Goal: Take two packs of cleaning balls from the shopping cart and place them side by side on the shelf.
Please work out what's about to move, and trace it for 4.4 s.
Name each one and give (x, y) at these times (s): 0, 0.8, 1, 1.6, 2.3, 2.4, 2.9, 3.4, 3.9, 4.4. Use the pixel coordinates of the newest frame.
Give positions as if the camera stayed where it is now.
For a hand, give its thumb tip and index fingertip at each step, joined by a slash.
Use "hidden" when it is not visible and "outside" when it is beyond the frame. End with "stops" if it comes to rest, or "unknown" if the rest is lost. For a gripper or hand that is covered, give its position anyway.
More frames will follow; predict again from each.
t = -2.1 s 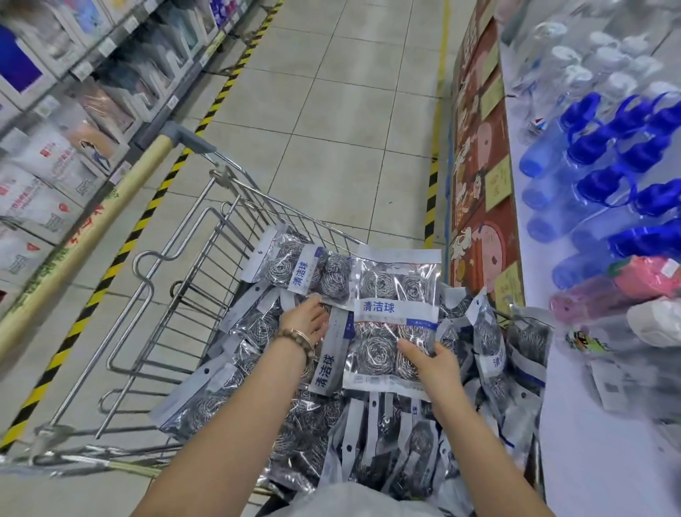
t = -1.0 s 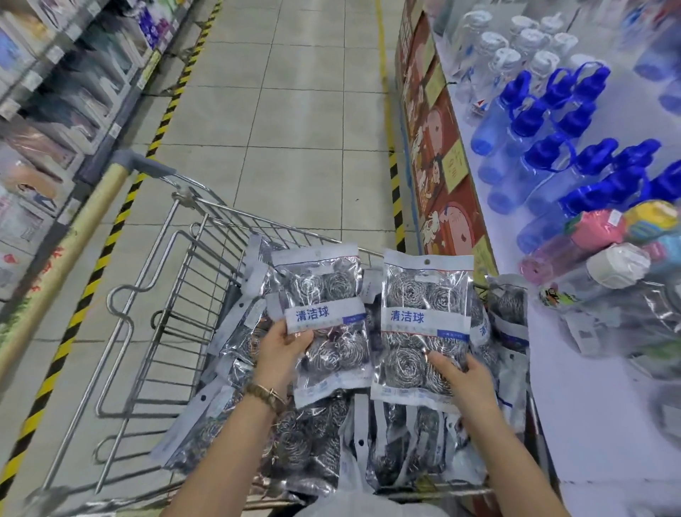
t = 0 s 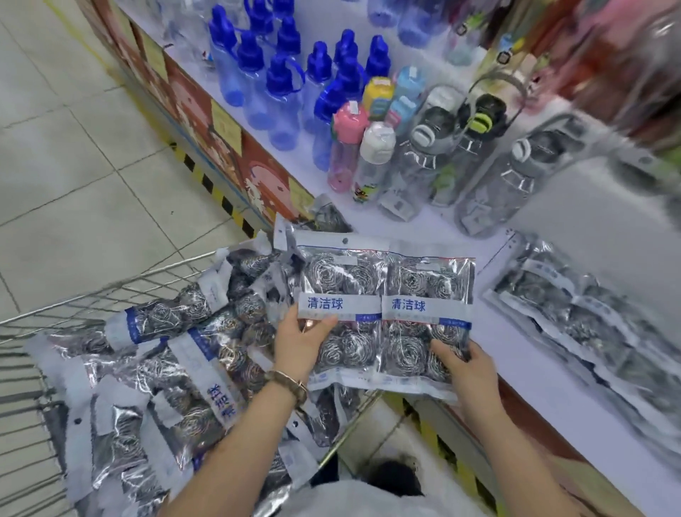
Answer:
small pack of steel cleaning balls: (428, 318) outside outside outside outside outside outside outside stops
small pack of steel cleaning balls: (338, 311) (617, 422) (678, 442) outside (672, 371) (671, 370) (675, 370) (669, 371) outside outside
left hand: (337, 312)/(320, 300) (612, 424)/(596, 403) (675, 441)/(654, 422) outside/(652, 357) (676, 363)/(660, 361) (677, 363)/(659, 359) outside outside outside (611, 368)/(601, 344)
right hand: (431, 342)/(436, 336) outside outside outside outside outside outside outside outside (654, 366)/(637, 338)

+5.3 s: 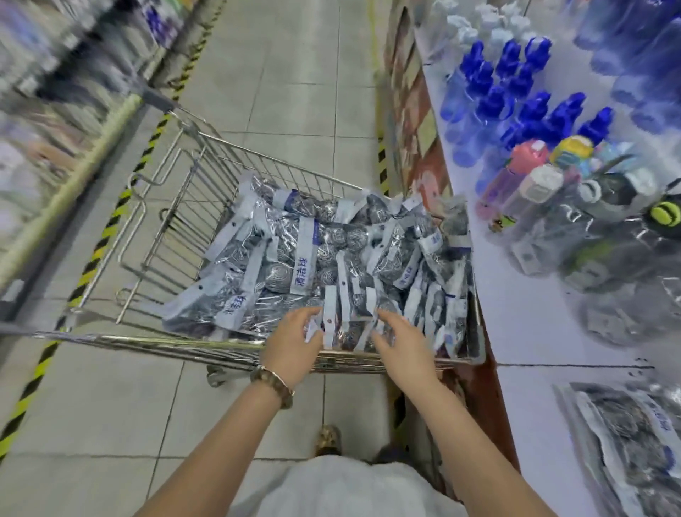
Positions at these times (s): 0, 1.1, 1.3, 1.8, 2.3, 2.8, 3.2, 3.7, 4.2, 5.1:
large pack of steel cleaning balls: (250, 309) (250, 309) (259, 304) (219, 252) (320, 230) (373, 244) (380, 236) (388, 229) (442, 321) outside
large pack of steel cleaning balls: (302, 261) (302, 261) (302, 261) (302, 261) (306, 250) (310, 240) (297, 216) (267, 198) (337, 261) outside
left hand: (321, 327)/(320, 306) (228, 301)/(212, 306) (226, 293)/(227, 302) (170, 231)/(170, 232) (256, 247)/(249, 239) (300, 240)/(295, 273) (300, 215)/(296, 230) (239, 165)/(234, 172) (339, 215)/(327, 221) outside
right hand: (374, 330)/(376, 307) (286, 294)/(282, 280) (281, 289)/(277, 276) (242, 255)/(247, 241) (333, 227)/(351, 224) (380, 248)/(393, 245) (384, 241)/(401, 241) (404, 237)/(414, 238) (466, 337)/(481, 339) outside

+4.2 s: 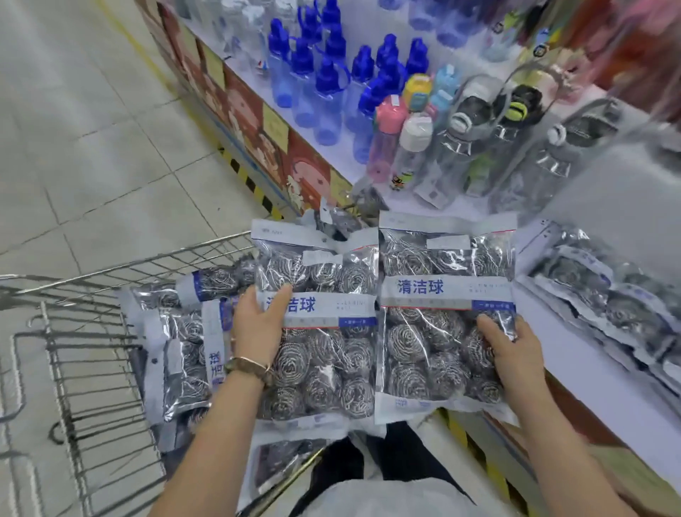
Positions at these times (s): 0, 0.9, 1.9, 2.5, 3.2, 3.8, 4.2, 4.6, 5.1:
large pack of steel cleaning balls: (447, 314) outside outside outside outside outside outside outside outside
large pack of steel cleaning balls: (317, 328) outside outside outside outside outside outside outside outside
left hand: (287, 284)/(277, 296) outside outside outside outside outside outside outside outside
right hand: (476, 315)/(484, 305) outside outside outside outside outside outside outside outside

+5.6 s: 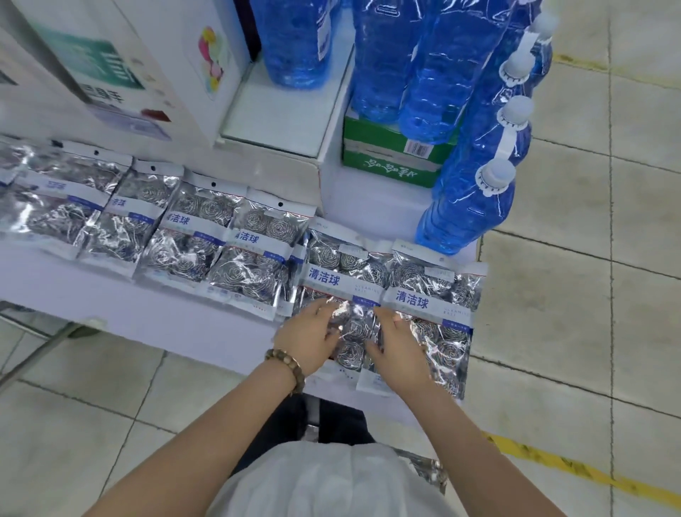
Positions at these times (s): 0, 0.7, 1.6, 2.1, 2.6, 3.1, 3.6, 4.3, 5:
left hand: (337, 325)/(338, 297) outside outside outside outside outside outside outside outside
right hand: (367, 338)/(374, 303) (6, 343)/(2, 307) outside outside outside outside outside outside outside

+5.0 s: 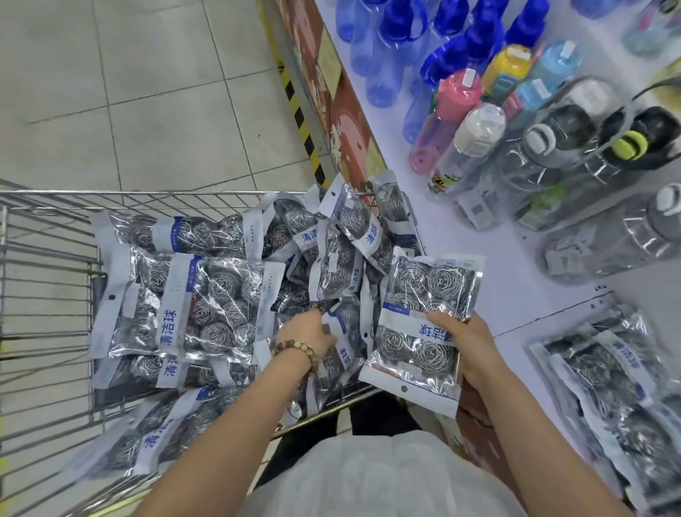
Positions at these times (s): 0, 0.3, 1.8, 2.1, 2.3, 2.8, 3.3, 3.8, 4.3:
small pack of steel cleaning balls: (424, 328) (417, 330) outside outside outside outside outside outside outside
small pack of steel cleaning balls: (336, 346) (294, 364) outside outside outside outside outside outside outside
left hand: (337, 334)/(321, 327) (281, 346)/(264, 331) outside/(618, 499) outside outside outside outside outside outside
right hand: (426, 314)/(436, 311) (424, 312)/(430, 311) outside outside outside outside outside outside outside

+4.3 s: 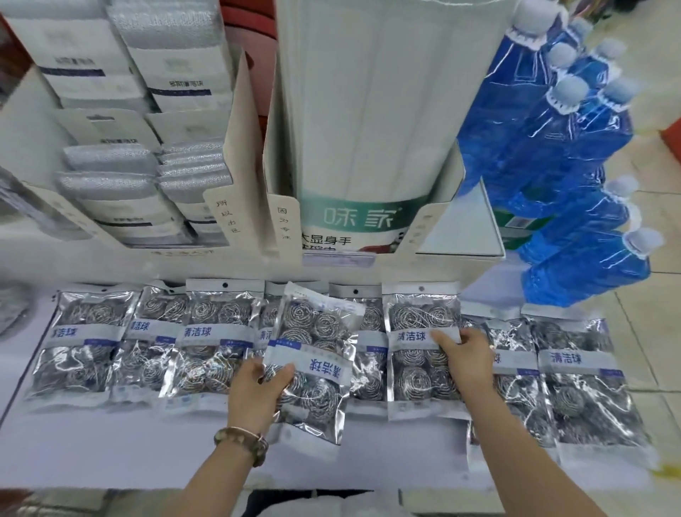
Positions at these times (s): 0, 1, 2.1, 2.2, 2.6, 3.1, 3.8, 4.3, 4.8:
small pack of steel cleaning balls: (311, 365) (351, 344) (349, 344) (350, 342) (350, 342) (348, 340) (348, 340) hidden hidden
left hand: (292, 363)/(268, 358) (315, 332)/(278, 295) (385, 388)/(370, 328) (385, 389)/(371, 328) (385, 389)/(372, 328) (337, 358)/(330, 335) outside outside outside
right hand: (432, 329)/(444, 338) (368, 353)/(372, 344) (397, 364)/(423, 329) (403, 368)/(423, 329) (395, 364)/(420, 330) (370, 359)/(371, 329) outside outside outside

